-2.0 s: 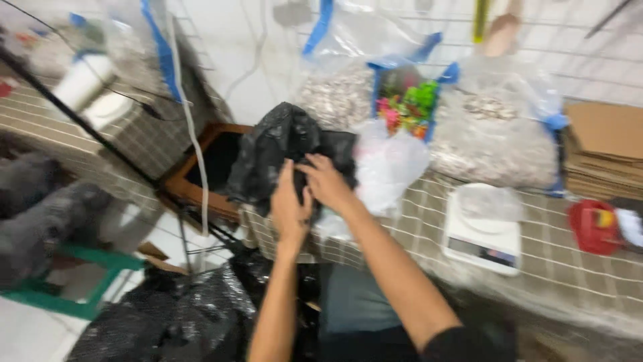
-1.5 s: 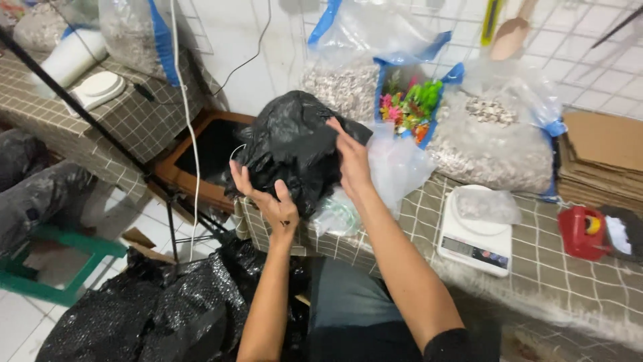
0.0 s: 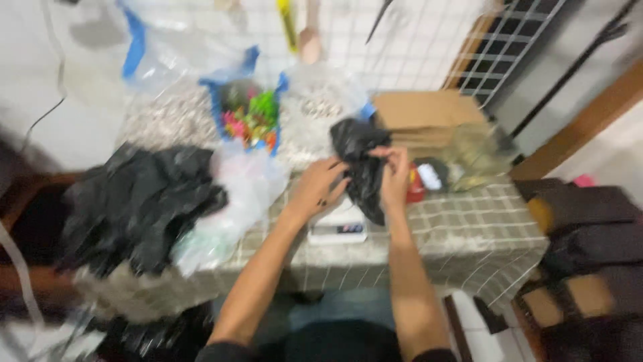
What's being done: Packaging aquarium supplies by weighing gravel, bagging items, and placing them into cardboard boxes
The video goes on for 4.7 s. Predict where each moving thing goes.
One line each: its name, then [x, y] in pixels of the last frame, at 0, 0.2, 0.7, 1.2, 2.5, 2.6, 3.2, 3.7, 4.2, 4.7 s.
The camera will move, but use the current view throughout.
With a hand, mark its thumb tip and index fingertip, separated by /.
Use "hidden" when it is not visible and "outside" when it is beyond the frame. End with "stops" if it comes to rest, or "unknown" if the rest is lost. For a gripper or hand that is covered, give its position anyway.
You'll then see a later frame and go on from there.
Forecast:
black plastic bag: [362, 166] [361, 159] [335, 156] [338, 155] [330, 161] [327, 160] [343, 156] [328, 172] [338, 168] [339, 164]
left hand: [348, 182]/[351, 169] [340, 162]/[343, 158] [292, 151]/[299, 144] [301, 162]/[314, 167] [283, 149]/[284, 146] [279, 149]/[277, 143] [332, 170]/[329, 166] [293, 149]/[290, 144] [313, 167]/[313, 152] [311, 167]/[317, 139]
right hand: [384, 164]/[386, 154] [396, 149]/[389, 144] [333, 179]/[351, 149] [362, 160]/[365, 151] [384, 156]/[380, 150] [379, 155]/[373, 152] [371, 156]/[369, 155] [348, 165]/[350, 149] [368, 155]/[367, 153] [368, 156]/[370, 152]

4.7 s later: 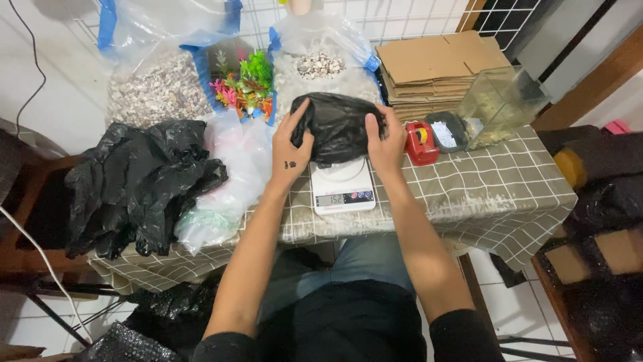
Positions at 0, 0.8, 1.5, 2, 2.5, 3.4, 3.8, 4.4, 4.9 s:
black plastic bag: [337, 126] [330, 124] [324, 122] [323, 124] [332, 127] [320, 118] [341, 137] [332, 166] [342, 162]
small clear bag of gravel: [338, 163] [338, 163] [338, 163] [338, 163] [338, 163] [349, 151] [418, 112] [326, 138] [342, 147]
left hand: [306, 132]/[310, 99] [308, 132]/[294, 103] [290, 131]/[280, 102] [288, 133]/[304, 126] [301, 122]/[304, 121] [285, 123]/[290, 123] [314, 142]/[317, 123] [309, 127]/[317, 120] [328, 145]/[335, 140]
right hand: [369, 114]/[371, 110] [353, 131]/[363, 119] [352, 131]/[379, 100] [362, 126]/[344, 122] [375, 117]/[379, 109] [358, 136]/[365, 135] [421, 114]/[418, 113] [342, 118]/[346, 116] [367, 144]/[380, 127]

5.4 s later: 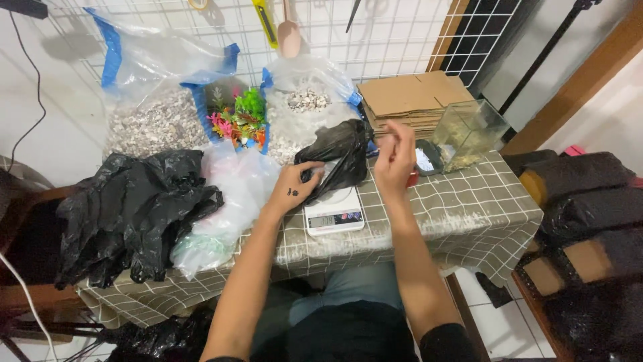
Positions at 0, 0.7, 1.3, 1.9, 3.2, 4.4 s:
black plastic bag: [337, 159] [330, 161] [329, 152] [336, 137] [311, 141] [330, 149]
left hand: [319, 173]/[327, 166] [312, 168]/[324, 159] [275, 108]/[278, 105] [329, 160]/[279, 120] [287, 141]/[295, 143] [333, 160]/[313, 151]
right hand: [390, 136]/[387, 122] [348, 164]/[347, 147] [369, 163]/[367, 144] [371, 144]/[375, 138] [338, 150]/[337, 146] [397, 126]/[398, 116]

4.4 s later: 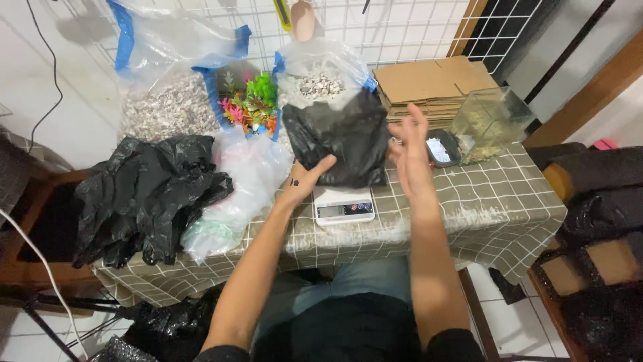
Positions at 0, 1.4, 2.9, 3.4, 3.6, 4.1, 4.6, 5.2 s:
black plastic bag: [340, 141] [349, 164] [281, 137] [328, 103] [327, 120] [319, 120] [327, 127] [351, 113]
left hand: [342, 152]/[322, 142] [346, 185]/[336, 193] [292, 146]/[302, 168] [313, 147]/[310, 135] [314, 149]/[314, 145] [306, 148]/[311, 148] [310, 154]/[308, 149] [332, 158]/[319, 136]
right hand: [410, 118]/[412, 107] [344, 125]/[348, 98] [304, 168]/[319, 139] [334, 146]/[342, 132] [335, 160]/[343, 140] [349, 151]/[347, 132] [339, 166]/[343, 140] [350, 152]/[369, 124]

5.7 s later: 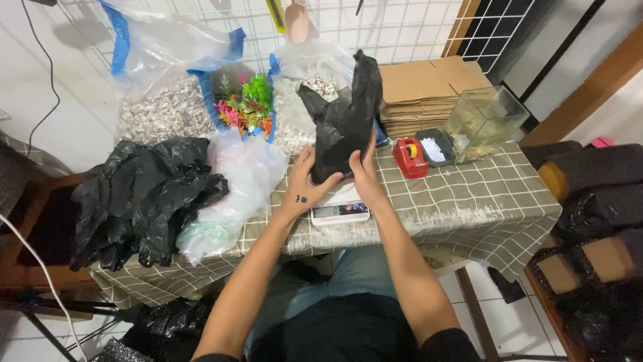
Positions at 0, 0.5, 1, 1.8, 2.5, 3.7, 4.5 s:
black plastic bag: [343, 126] [335, 125] [331, 132] [319, 141] [326, 144] [313, 158] [327, 170]
left hand: [342, 171]/[334, 152] [340, 172]/[320, 145] [333, 167]/[315, 147] [329, 154]/[323, 148] [327, 152]/[310, 142] [340, 148]/[320, 163] [294, 146]/[302, 158]
right hand: [358, 147]/[375, 125] [370, 144]/[393, 120] [358, 143]/[392, 122] [339, 172]/[337, 132] [336, 162]/[361, 121] [355, 147]/[359, 148] [391, 150]/[369, 154]

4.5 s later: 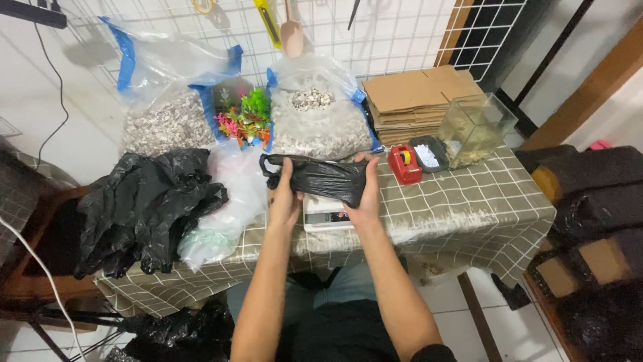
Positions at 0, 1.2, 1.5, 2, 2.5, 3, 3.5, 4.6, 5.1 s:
black plastic bag: [321, 178] [334, 179] [321, 172] [324, 185] [329, 183] [336, 192] [329, 188] [328, 180] [324, 179]
left hand: [290, 156]/[298, 167] [349, 218]/[336, 157] [325, 171]/[327, 179] [307, 157]/[301, 155] [323, 172]/[323, 161] [322, 185]/[304, 157] [309, 179]/[305, 159] [318, 177]/[304, 150] [312, 187]/[302, 168]
right hand: [382, 157]/[361, 162] [371, 163]/[349, 157] [341, 165]/[335, 152] [334, 178]/[332, 167] [347, 161]/[332, 160] [340, 169]/[339, 163] [336, 181]/[337, 167] [335, 172]/[338, 159] [337, 176]/[332, 166]

